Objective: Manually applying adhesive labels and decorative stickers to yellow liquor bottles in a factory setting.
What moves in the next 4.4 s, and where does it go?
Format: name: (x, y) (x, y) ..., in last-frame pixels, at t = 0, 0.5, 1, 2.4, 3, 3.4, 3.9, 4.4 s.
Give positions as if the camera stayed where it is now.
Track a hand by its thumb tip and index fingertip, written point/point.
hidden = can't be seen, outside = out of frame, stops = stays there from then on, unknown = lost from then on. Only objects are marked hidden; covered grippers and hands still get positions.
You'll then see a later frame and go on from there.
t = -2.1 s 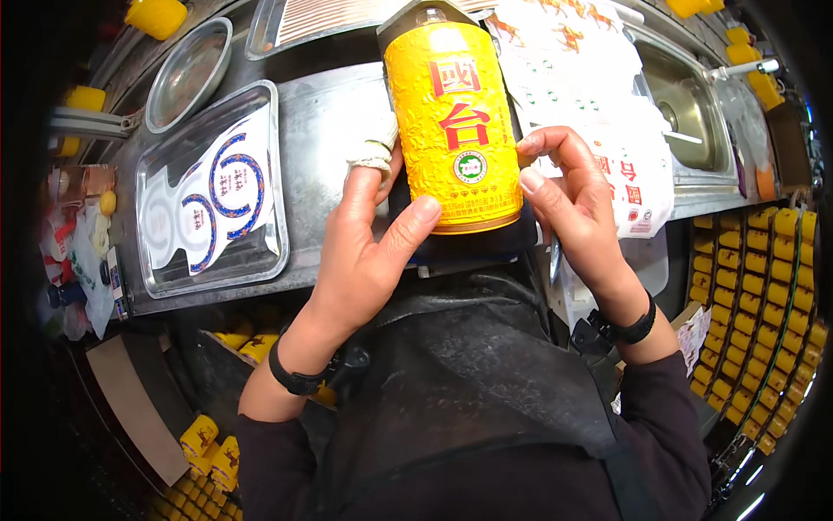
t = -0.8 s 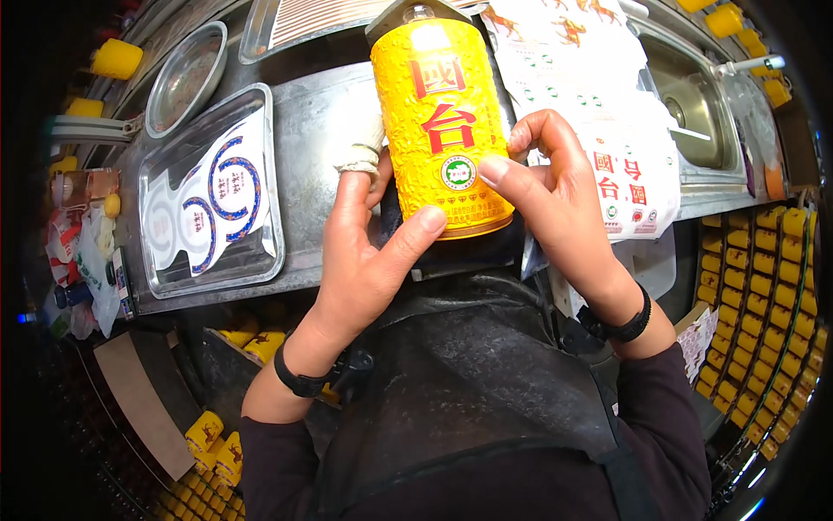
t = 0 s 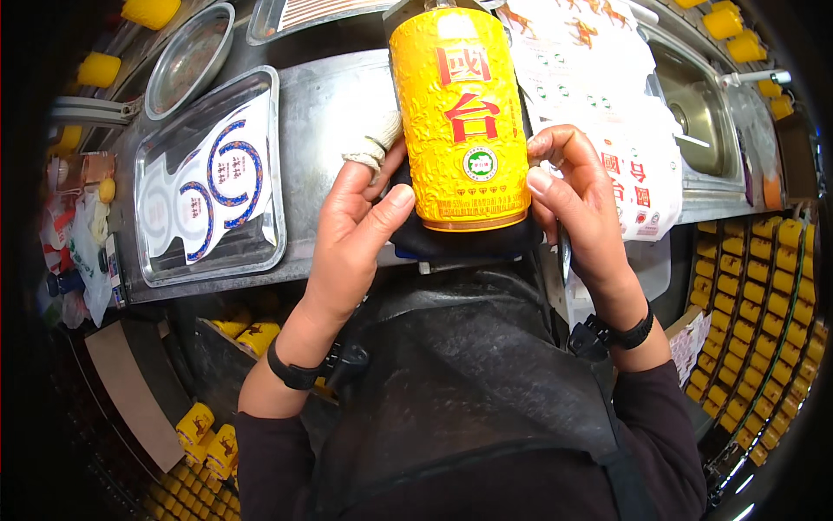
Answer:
left hand: (414, 189)/(400, 127) (441, 203)/(407, 128) (440, 203)/(408, 131) (417, 188)/(404, 128) (439, 195)/(413, 130) (429, 191)/(410, 127) (440, 196)/(412, 133) (454, 197)/(420, 138)
right hand: (526, 176)/(534, 151) (514, 191)/(531, 149) (513, 191)/(530, 147) (529, 181)/(533, 147) (514, 183)/(533, 147) (525, 177)/(536, 148) (524, 182)/(533, 146) (522, 184)/(531, 149)

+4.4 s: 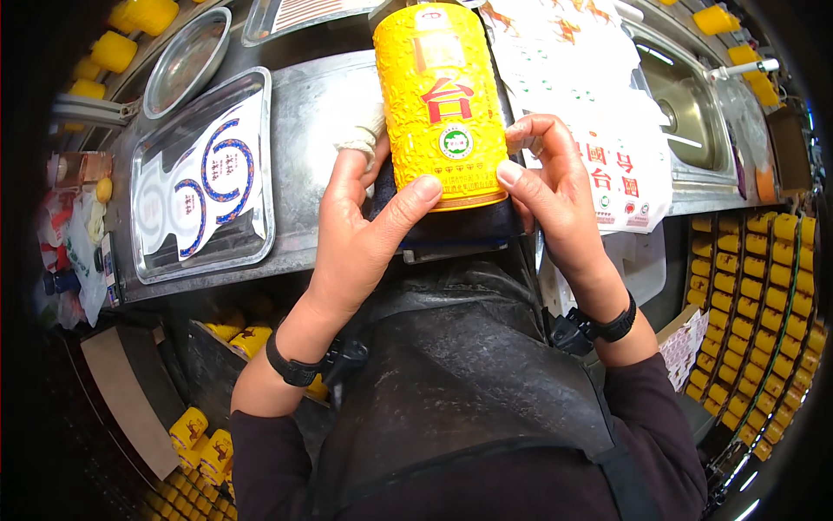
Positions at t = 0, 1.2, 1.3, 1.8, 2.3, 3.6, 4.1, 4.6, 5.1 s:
blue plastic scraper card: (539, 247) (581, 125) (578, 113) (539, 98) (508, 154) (557, 208) (532, 201) (536, 201) (556, 206)
left hand: (435, 181)/(404, 129) (468, 187)/(412, 134) (470, 187)/(414, 135) (463, 189)/(411, 121) (463, 189)/(410, 130) (444, 195)/(399, 120) (443, 250)/(424, 182) (448, 251)/(427, 183) (483, 233)/(481, 196)
right hand: (504, 170)/(512, 137) (587, 82)/(570, 81) (586, 92)/(574, 86) (511, 115)/(519, 76) (522, 165)/(505, 134) (549, 185)/(573, 166) (529, 187)/(558, 159) (533, 186)/(559, 160) (555, 185)/(579, 164)

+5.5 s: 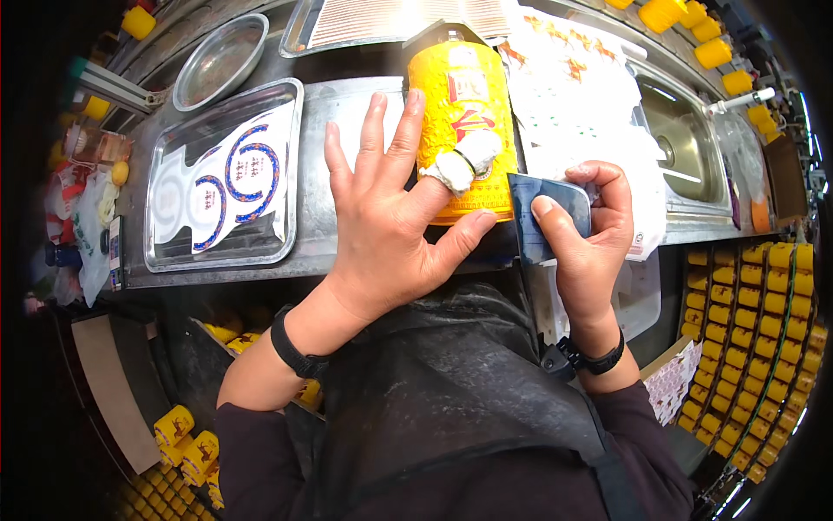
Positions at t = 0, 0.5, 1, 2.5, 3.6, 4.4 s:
yellow liquor bottle with red characters: (462, 128) (462, 128) (462, 128) (176, 419) outside outside
blue plastic scraper card: (547, 216) (487, 219) (545, 222) (418, 219) hidden hidden
left hand: (481, 219)/(464, 155) (434, 252)/(425, 195) (417, 153)/(409, 109) (163, 422)/(164, 433) outside outside
right hand: (542, 204)/(576, 172) (521, 230)/(509, 222) (552, 203)/(571, 181) (429, 238)/(369, 175) (233, 162)/(204, 157) (242, 160)/(212, 167)

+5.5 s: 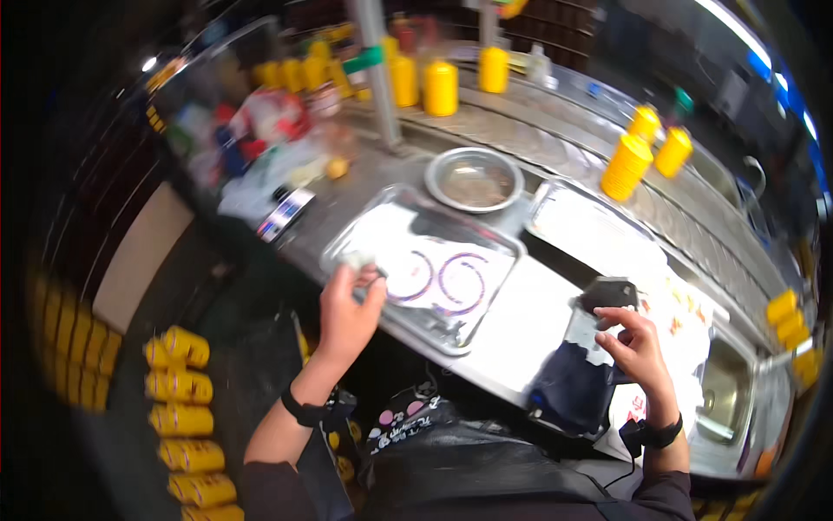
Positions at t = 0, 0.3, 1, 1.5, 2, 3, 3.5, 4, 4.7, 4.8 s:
blue plastic scraper card: hidden (683, 308) (680, 217) hidden hidden hidden hidden (534, 441) hidden hidden
plain yellow liquor bottle: (626, 167) (626, 167) (668, 197) (710, 272) (570, 308) (556, 310) stops
curved blue patterned sticker: (441, 276) (441, 276) (441, 276) (441, 276) (441, 276) (441, 276) (435, 269) (507, 306) (559, 319) (558, 319)
left hand: (376, 285)/(366, 260) (583, 194)/(574, 170) (593, 221)/(586, 193) (607, 314)/(612, 259) (566, 358)/(557, 273) (455, 251)/(457, 234) (447, 243)/(455, 228) (505, 283)/(495, 230) (534, 303)/(525, 256) (533, 300)/(525, 253)
right hand: (600, 338)/(600, 312) (672, 264)/(686, 243) (668, 190)/(687, 187) (727, 292)/(728, 240) (594, 353)/(607, 294) (615, 375)/(627, 337) (610, 375)/(618, 341) (498, 405)/(484, 370) (593, 318)/(599, 299) (592, 316)/(598, 295)

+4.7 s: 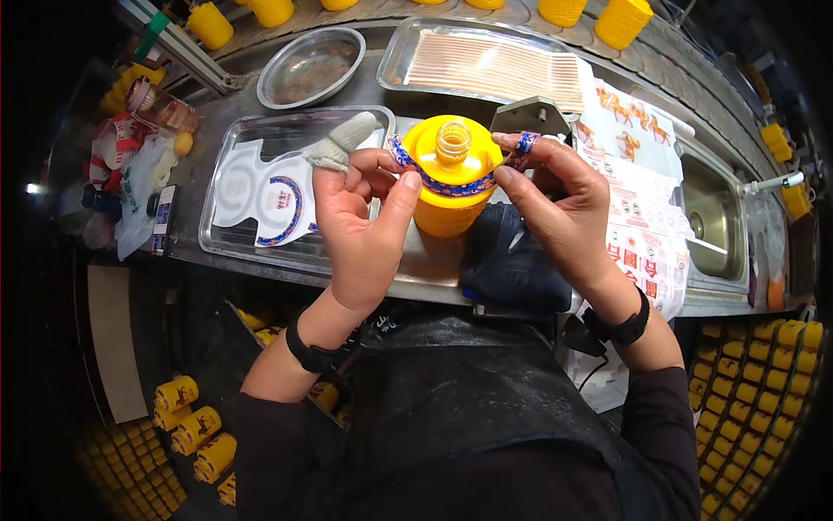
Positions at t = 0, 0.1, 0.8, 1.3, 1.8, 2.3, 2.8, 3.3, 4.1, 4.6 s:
curved blue patterned sticker: (454, 189) (454, 189) (460, 199) (459, 203) (466, 205) (468, 203) stops
left hand: (408, 181)/(366, 126) (406, 178)/(366, 121) (432, 188)/(382, 121) (401, 163)/(385, 109) (412, 149)/(412, 119) (418, 159)/(412, 132) (421, 143)/(413, 138) (431, 186)/(410, 130) (422, 164)/(407, 149) (425, 169)/(417, 134)
right hand: (506, 174)/(504, 143) (503, 170)/(503, 138) (481, 199)/(491, 132) (484, 202)/(497, 138) (481, 205)/(501, 132) (480, 204)/(502, 129) stops

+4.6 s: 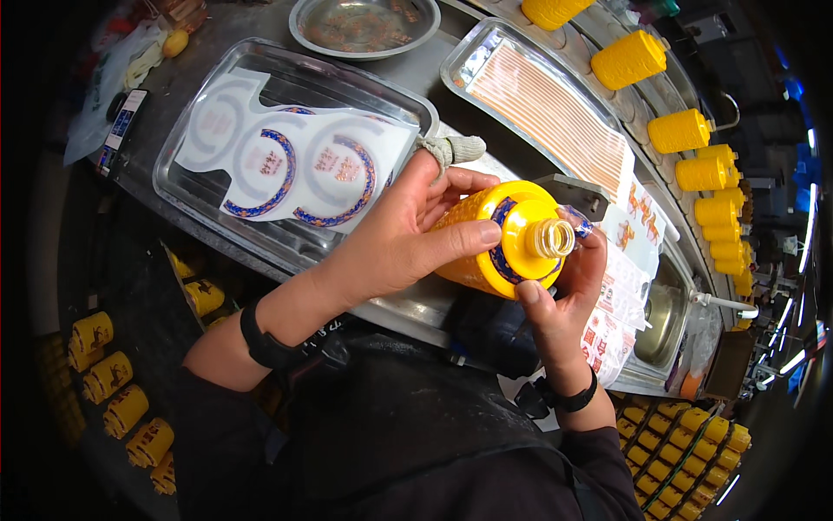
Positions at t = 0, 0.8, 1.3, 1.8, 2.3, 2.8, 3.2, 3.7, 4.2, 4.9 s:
curved blue patterned sticker: (508, 272) (506, 271) (508, 273) (507, 272) (503, 270) (499, 263) (495, 265) (487, 274) (499, 277) (490, 257)
left hand: (490, 232)/(484, 175) (488, 213)/(483, 173) (498, 249)/(479, 186) (467, 295)/(476, 227) (459, 282)/(480, 229) (473, 313)/(478, 292) (505, 305)/(508, 217) (479, 298)/(520, 166) (490, 274)/(504, 175) (481, 311)/(492, 278)
right hand: (520, 286)/(569, 215) (519, 284)/(568, 212) (515, 282)/(568, 215) (514, 285)/(569, 216) (512, 282)/(559, 212) (552, 268)/(558, 208) (550, 263)/(547, 211) (530, 288)/(554, 220) (513, 275)/(558, 212) (519, 263)/(549, 212)

